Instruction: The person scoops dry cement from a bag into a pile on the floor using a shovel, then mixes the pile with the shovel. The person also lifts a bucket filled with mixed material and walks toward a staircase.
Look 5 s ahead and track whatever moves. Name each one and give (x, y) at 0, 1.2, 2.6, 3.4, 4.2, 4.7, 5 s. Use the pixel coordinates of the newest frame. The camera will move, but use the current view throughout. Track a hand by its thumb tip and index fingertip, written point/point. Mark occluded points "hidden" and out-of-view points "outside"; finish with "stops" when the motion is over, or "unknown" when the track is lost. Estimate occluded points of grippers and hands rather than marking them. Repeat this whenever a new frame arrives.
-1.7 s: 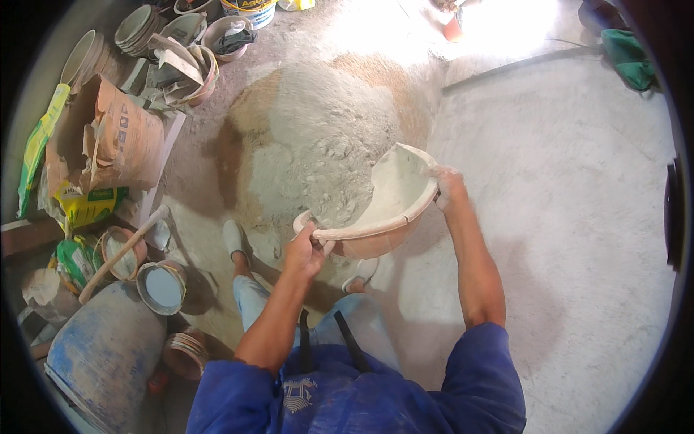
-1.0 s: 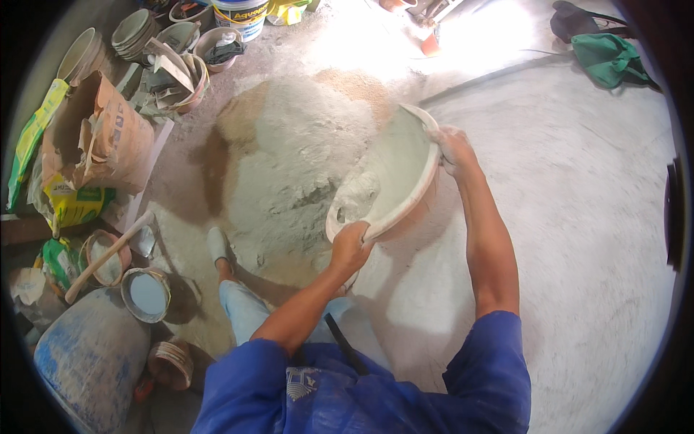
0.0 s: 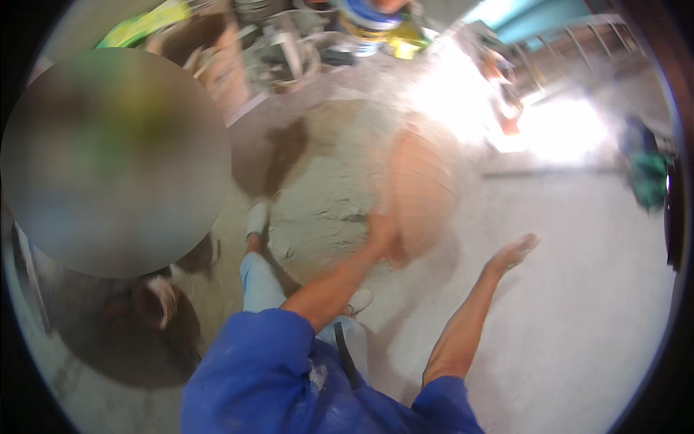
broken terracotta-colored plastic basin: (418, 193) (328, 220) (243, 382) (231, 370) stops
left hand: (395, 199)/(390, 206) (277, 287)/(274, 275) (208, 376)/(208, 373) (221, 287)/(208, 288) (203, 293)/(196, 291) (209, 289)/(201, 286) (214, 288)/(208, 287)
right hand: (518, 236)/(526, 229) (412, 302)/(411, 300) (345, 340)/(349, 337) (225, 212)/(229, 209) (200, 215)/(199, 210) (226, 218)/(233, 212) (236, 191)/(244, 190)

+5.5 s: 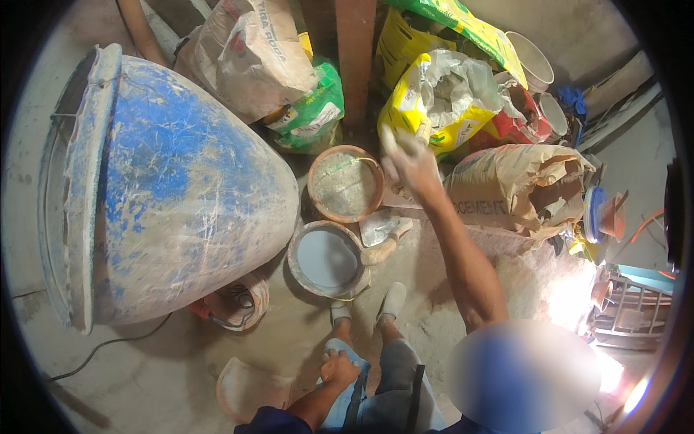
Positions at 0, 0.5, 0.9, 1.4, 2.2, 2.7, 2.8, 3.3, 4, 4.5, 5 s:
hoe with wooden handle: (385, 243) (385, 243) (409, 262) (433, 379) (415, 430) (447, 348) (448, 331) (448, 332) (453, 338) (430, 422) (457, 423)
left hand: (356, 364)/(342, 354) (331, 319)/(331, 313) (389, 256)/(382, 253) (401, 400)/(400, 393) (361, 390)/(360, 333) (125, 110)/(93, 64) (132, 104)/(98, 74) (102, 129)/(77, 121) (121, 99)/(90, 108) (333, 185)/(326, 142) outside
right hand: (392, 146)/(397, 145) (414, 367)/(420, 361) outside outside (429, 418)/(426, 417) (440, 347)/(440, 352) (440, 338)/(439, 342) (443, 342)/(443, 344) (434, 372)/(432, 376) outside (422, 433)/(422, 433)

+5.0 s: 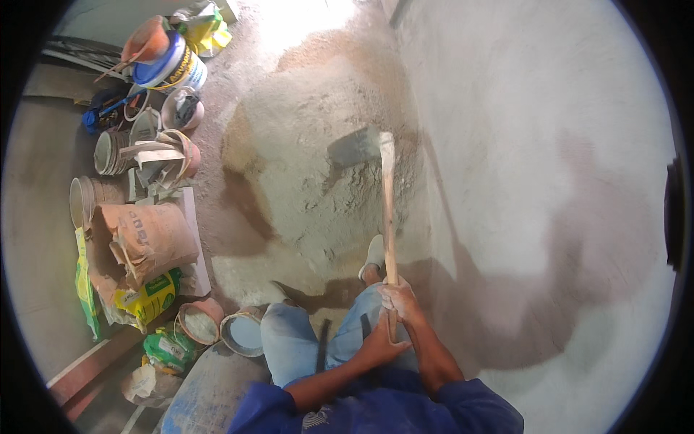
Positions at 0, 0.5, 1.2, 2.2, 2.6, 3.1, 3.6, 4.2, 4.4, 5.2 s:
hoe with wooden handle: (389, 222) (359, 188) (311, 198) (393, 225) (358, 250) (398, 255) (367, 275) (357, 251) (363, 280) (389, 239)
left hand: (405, 340)/(382, 309) (348, 285)/(341, 265) (302, 290)/(302, 278) (374, 310)/(365, 304) (352, 312)/(346, 312) (368, 320)/(361, 317) (363, 343)/(360, 344) (361, 321)/(356, 322) (362, 350)/(358, 351) (383, 298)/(375, 298)
right hand: (381, 289)/(386, 284) (348, 213)/(350, 216) (311, 204)/(325, 196) (384, 190)/(391, 190) (350, 233)/(355, 234) (390, 237)/(393, 240) (360, 260)/(365, 261) (349, 238)/(359, 234) (354, 272)/(360, 272) (383, 230)/(394, 224)

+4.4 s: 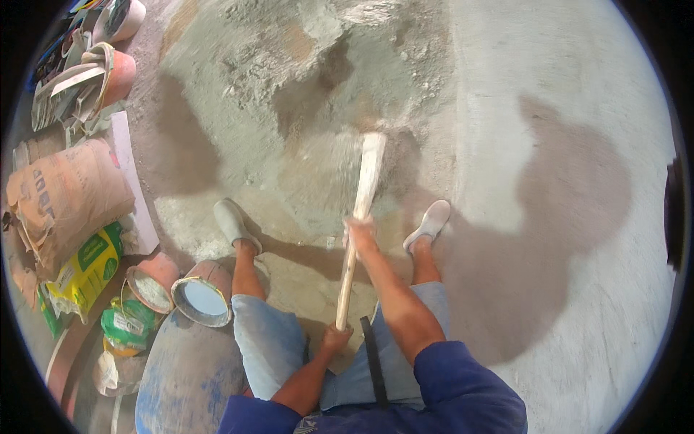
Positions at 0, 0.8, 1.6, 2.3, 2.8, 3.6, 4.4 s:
hoe with wooden handle: (357, 228) (403, 169) (325, 191) (405, 212) (368, 204) (388, 145) (332, 170)
left hand: (353, 328)/(347, 328) (389, 264)/(378, 263) (333, 291)/(325, 288) (358, 295)/(352, 287) (351, 301)/(341, 293) (370, 240)/(357, 231) (337, 273)/(329, 267)
right hand: (345, 217)/(354, 216) (392, 155)/(406, 148) (311, 191)/(314, 194) (391, 198)/(396, 201) (354, 199)/(355, 205) (379, 130)/(377, 135) (320, 164)/(325, 167)

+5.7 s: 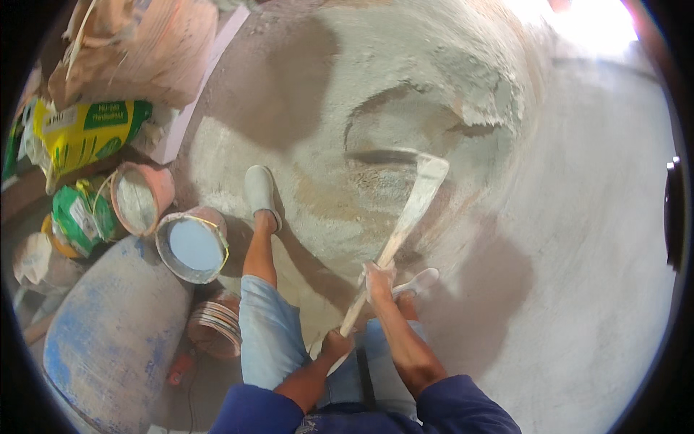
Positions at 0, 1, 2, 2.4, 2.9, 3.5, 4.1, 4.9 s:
hoe with wooden handle: (388, 255) (373, 225) (411, 228) (440, 238) (394, 221) (395, 122) (390, 176) (375, 142)
left hand: (352, 331)/(345, 328) (407, 317)/(404, 317) (374, 308)/(366, 303) (360, 300)/(356, 292) (367, 312)/(359, 308) (382, 249)/(374, 248) (378, 293)/(371, 292) (395, 260)/(385, 261)
right hand: (362, 255)/(375, 253) (355, 201)/(371, 187) (415, 198)/(414, 203) (446, 214)/(445, 215) (392, 200)/(391, 205) (379, 109)/(396, 104) (366, 173)/(386, 164) (358, 130)/(383, 117)

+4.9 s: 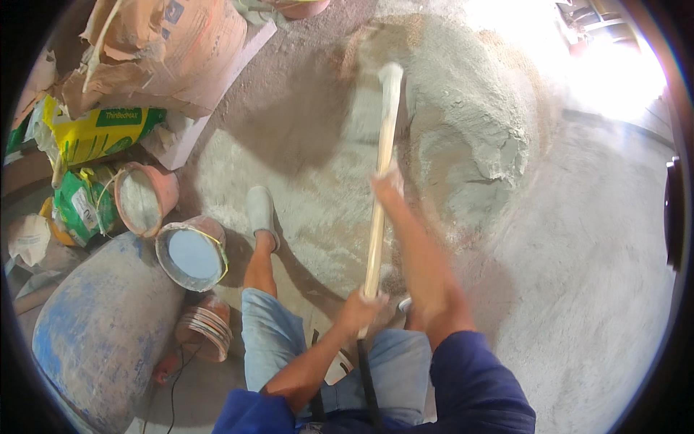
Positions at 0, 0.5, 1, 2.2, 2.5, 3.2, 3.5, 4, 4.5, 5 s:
hoe with wooden handle: (382, 187) (399, 233) (343, 134) (337, 193) (350, 229) (473, 297) (415, 345) (422, 336) (412, 366) (406, 360)
left hand: (385, 299)/(376, 298) (360, 342)/(352, 339) (334, 239)/(327, 229) (362, 297)/(355, 284) (365, 316)/(360, 302) (352, 349)/(364, 317) (296, 418)/(296, 403) (330, 419)/(338, 403) (318, 422)/(324, 407) (320, 422)/(324, 408)
right hand: (367, 172)/(393, 160) (377, 241)/(390, 235) (334, 118)/(362, 110) (330, 181)/(342, 165) (339, 233)/(346, 217) (553, 242)/(544, 245) (485, 277)/(479, 278) (498, 282)/(490, 285) (482, 332)/(482, 318) (475, 324)/(468, 312)

